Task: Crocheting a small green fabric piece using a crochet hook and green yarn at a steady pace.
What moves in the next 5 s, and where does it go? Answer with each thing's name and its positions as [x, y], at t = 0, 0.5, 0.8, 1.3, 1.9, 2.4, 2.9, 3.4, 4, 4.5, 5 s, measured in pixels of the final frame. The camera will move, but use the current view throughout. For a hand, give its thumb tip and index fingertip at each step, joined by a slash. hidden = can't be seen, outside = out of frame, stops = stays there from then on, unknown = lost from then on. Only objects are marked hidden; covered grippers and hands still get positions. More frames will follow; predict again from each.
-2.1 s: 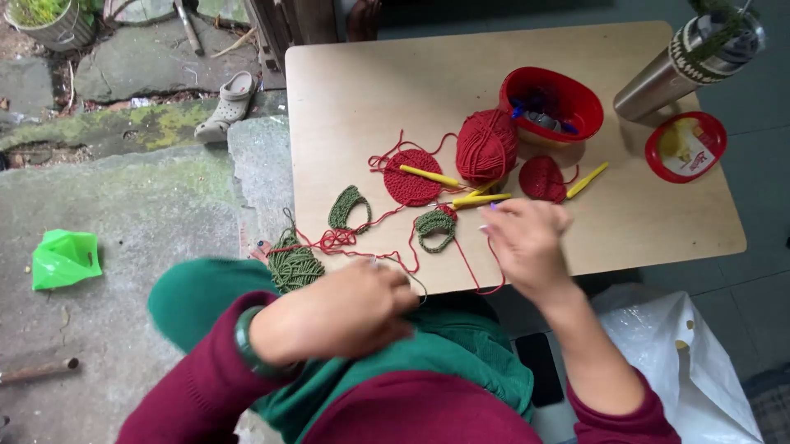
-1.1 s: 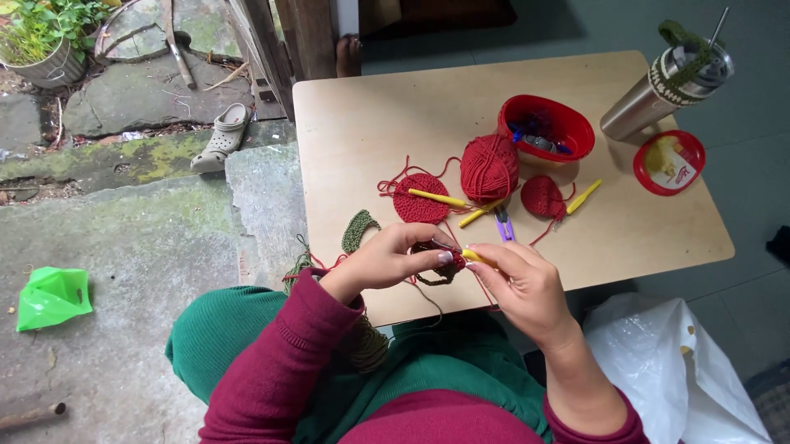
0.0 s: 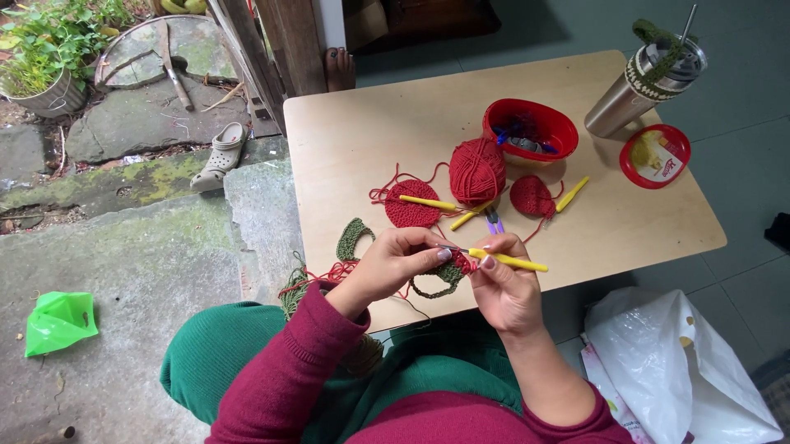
green and red crochet piece: [447, 271] [450, 273] [460, 283] [457, 277] [455, 265] [456, 287] [444, 289] [458, 281] [471, 286] [465, 290] [451, 298]
yellow crochet hook: [500, 258] [501, 256] [508, 253] [510, 259] [495, 316] [525, 289] [540, 286] [523, 307] [537, 296] [513, 335] [540, 297]
loose red yarn strand: [338, 271] [338, 271] [437, 238] [445, 243] [439, 236] [446, 247] [452, 254] [450, 246] [456, 254] [451, 249] [445, 249]
left hand: [450, 257]/[458, 249] [437, 259]/[439, 241] [444, 263]/[440, 244] [445, 278]/[455, 248] [463, 265]/[456, 226] [476, 287]/[474, 247] [454, 286]/[465, 266] [472, 291]/[474, 248] [480, 299]/[481, 263] [473, 291]/[472, 246] [460, 287]/[463, 237]
right hand: [487, 255]/[489, 247] [478, 256]/[480, 249] [489, 259]/[487, 248] [489, 263]/[488, 254] [470, 276]/[476, 277] [500, 281]/[501, 278] [507, 282]/[504, 281] [483, 288]/[478, 284] [501, 287]/[497, 284] [495, 291]/[489, 300] [508, 291]/[506, 289]

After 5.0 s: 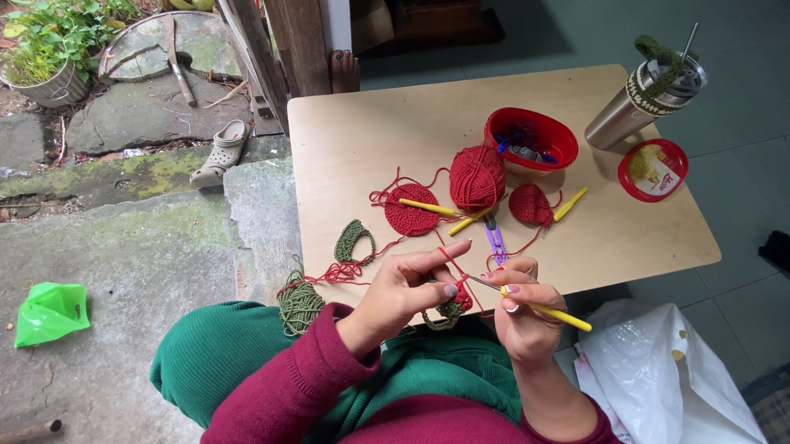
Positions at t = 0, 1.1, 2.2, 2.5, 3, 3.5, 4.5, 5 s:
green and red crochet piece: [449, 305] [459, 282] [450, 282] [452, 286] [453, 283] [460, 294] [456, 277] [456, 273]
yellow crochet hook: [541, 307] [530, 273] [536, 270] [531, 261] [528, 255] [531, 251] [515, 244] [515, 246]
loose red yarn strand: [446, 255] [448, 245] [450, 245] [454, 248] [454, 245] [457, 250] [447, 235] [445, 232]
left hand: [458, 294]/[464, 244] [462, 290]/[468, 248] [455, 279]/[460, 237] [458, 280]/[467, 243] [455, 280]/[462, 241] [461, 285]/[471, 247] [447, 268]/[451, 226] [446, 264]/[449, 221]
right hand: [507, 299]/[504, 297] [514, 273]/[510, 268] [509, 271]/[503, 268] [506, 267]/[503, 266] [507, 262]/[503, 260] [501, 269]/[500, 267] [499, 248]/[493, 245] [494, 248]/[486, 242]

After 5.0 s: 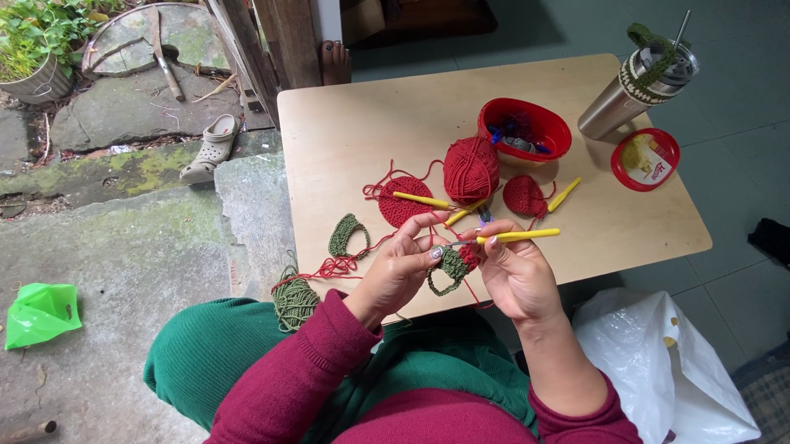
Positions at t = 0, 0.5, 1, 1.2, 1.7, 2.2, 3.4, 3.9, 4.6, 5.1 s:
yellow crochet hook: [511, 236] [504, 261] [505, 259] [504, 257] [504, 251] [510, 254] stops
loose red yarn strand: [441, 223] [434, 216] [431, 219] [428, 219] [424, 218] [431, 220] [429, 210] [429, 218] [428, 212] [431, 208]
right hand: [490, 239]/[482, 233] [464, 253]/[461, 237] [462, 259]/[462, 242] [461, 262]/[464, 246] [463, 261]/[468, 247] [465, 268]/[473, 250] [470, 267]/[465, 237] [468, 269]/[470, 241] [474, 266]/[476, 237] [471, 265]/[480, 240]

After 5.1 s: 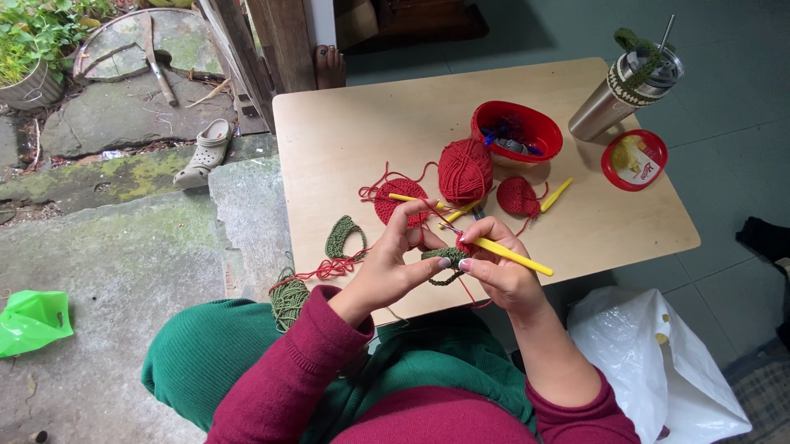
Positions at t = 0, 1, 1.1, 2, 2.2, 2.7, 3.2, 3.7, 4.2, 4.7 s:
green and red crochet piece: [446, 259] [446, 266] [445, 266] [444, 258] [442, 252] [437, 255] [430, 251] [429, 254] [434, 263] [435, 273]
yellow crochet hook: [506, 253] [505, 256] [506, 256] [499, 253] [496, 246] [499, 249] [516, 251] [536, 259] [512, 184] [493, 142]
loose red yarn strand: [425, 210] [426, 218] [426, 218] [422, 209] [422, 202] [429, 205] [431, 205] [439, 214] [470, 207] [471, 211]
left hand: [446, 267]/[437, 203] [444, 258]/[433, 211] [444, 258]/[432, 206] [436, 247]/[425, 195] [436, 242]/[423, 186] [441, 249]/[436, 190] [442, 253]/[425, 181] [446, 263]/[433, 186] [452, 275]/[453, 204] [441, 285]/[455, 244]
right hand: [466, 265]/[474, 241] [458, 270]/[467, 247] [458, 269]/[467, 246] [460, 268]/[465, 238] [493, 232]/[458, 220] [491, 234]/[470, 212] [490, 245]/[494, 236] [501, 242]/[494, 237] [483, 172]/[486, 176] [505, 142]/[496, 127]

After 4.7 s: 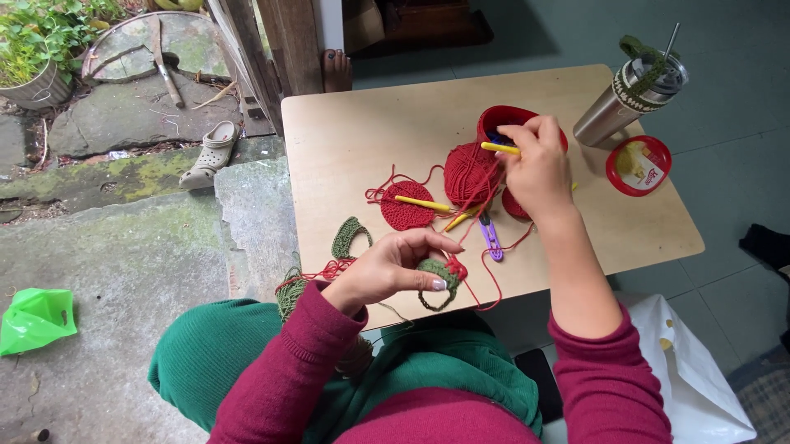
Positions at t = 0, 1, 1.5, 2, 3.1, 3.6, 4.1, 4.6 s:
green and red crochet piece: [439, 276] [433, 250] [477, 258] [444, 263] [467, 267] [455, 249] [428, 259] [428, 263]
yellow crochet hook: [497, 148] [476, 236] [526, 237] [492, 243] [514, 247] [504, 245] [472, 243] [476, 242]
loose red yarn strand: [475, 216] [413, 235] [333, 217] [427, 238] [274, 168] [370, 204] [320, 229] [320, 229]
left hand: [445, 288]/[460, 248] [430, 243]/[432, 221] [324, 186]/[328, 172] [429, 256]/[439, 243] [213, 144]/[222, 150] [364, 195]/[355, 186] [421, 258]/[424, 253] [417, 255]/[423, 250]
right hand: [509, 148]/[501, 133] [442, 251]/[437, 246] [485, 251]/[478, 245] [453, 259]/[447, 254] [476, 263]/[469, 257] [463, 260]/[458, 243] [440, 253]/[434, 247] [436, 250]/[428, 248]

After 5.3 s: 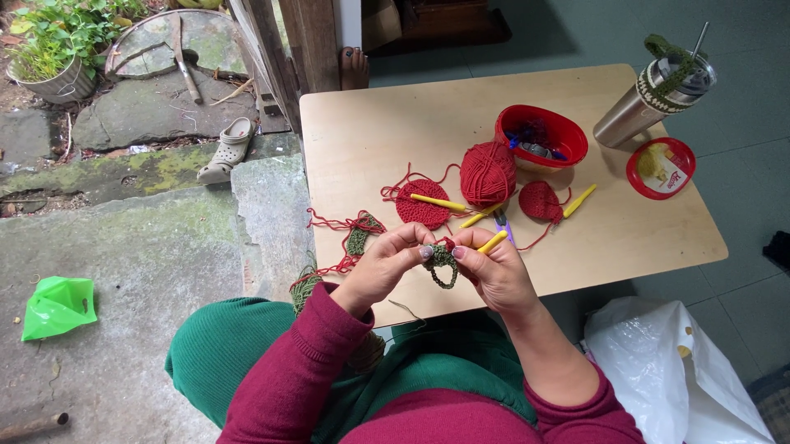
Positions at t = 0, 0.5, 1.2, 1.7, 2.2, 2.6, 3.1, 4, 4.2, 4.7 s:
yellow crochet hook: [490, 244] [496, 240] [493, 237] [486, 247] [468, 251] [476, 253] [480, 261] [482, 247] [484, 252] [483, 263]
loose red yarn strand: [336, 224] [336, 224] [336, 224] [336, 224] [336, 224] [336, 224] [336, 224] [336, 224] [336, 224] [430, 234]
left hand: [430, 252]/[436, 248] [438, 259]/[442, 251] [434, 253]/[438, 247] [433, 267]/[432, 259] [427, 260]/[427, 258] [435, 262]/[434, 265] [441, 262]/[442, 255] [438, 251]/[441, 240] [439, 252]/[440, 240] [424, 224]/[418, 209]
right hand: [452, 247]/[445, 247] [458, 245]/[452, 243] [454, 244]/[450, 242] [449, 251]/[448, 251] [442, 255]/[437, 251] [446, 258]/[441, 261] [451, 259]/[447, 259] [449, 262]/[448, 243] [447, 260]/[446, 251] [447, 267]/[447, 259]

